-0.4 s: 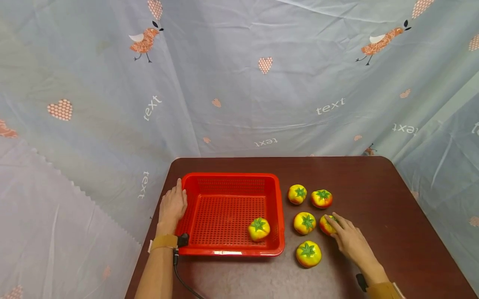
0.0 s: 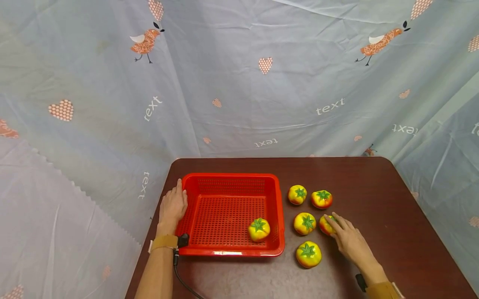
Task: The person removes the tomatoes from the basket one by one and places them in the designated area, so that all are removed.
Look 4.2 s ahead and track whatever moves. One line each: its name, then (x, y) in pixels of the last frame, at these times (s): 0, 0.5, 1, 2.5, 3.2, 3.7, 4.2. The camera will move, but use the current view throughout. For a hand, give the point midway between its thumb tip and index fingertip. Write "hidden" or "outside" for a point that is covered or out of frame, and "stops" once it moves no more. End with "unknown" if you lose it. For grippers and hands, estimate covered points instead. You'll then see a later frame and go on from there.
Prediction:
yellow tomato with green top: (259, 229) (259, 229) (259, 229) (258, 231) (262, 212) (310, 183) (333, 199)
right hand: (316, 223) (317, 222) (314, 214) (242, 234) (250, 213) (298, 187) (323, 202)

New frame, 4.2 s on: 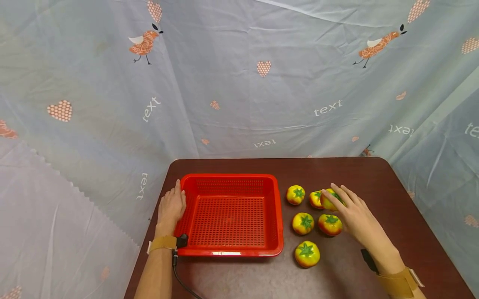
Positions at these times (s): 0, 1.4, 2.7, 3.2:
yellow tomato with green top: (331, 199) (335, 249) (334, 253) (334, 253)
right hand: (320, 203) (320, 248) (319, 253) (318, 251)

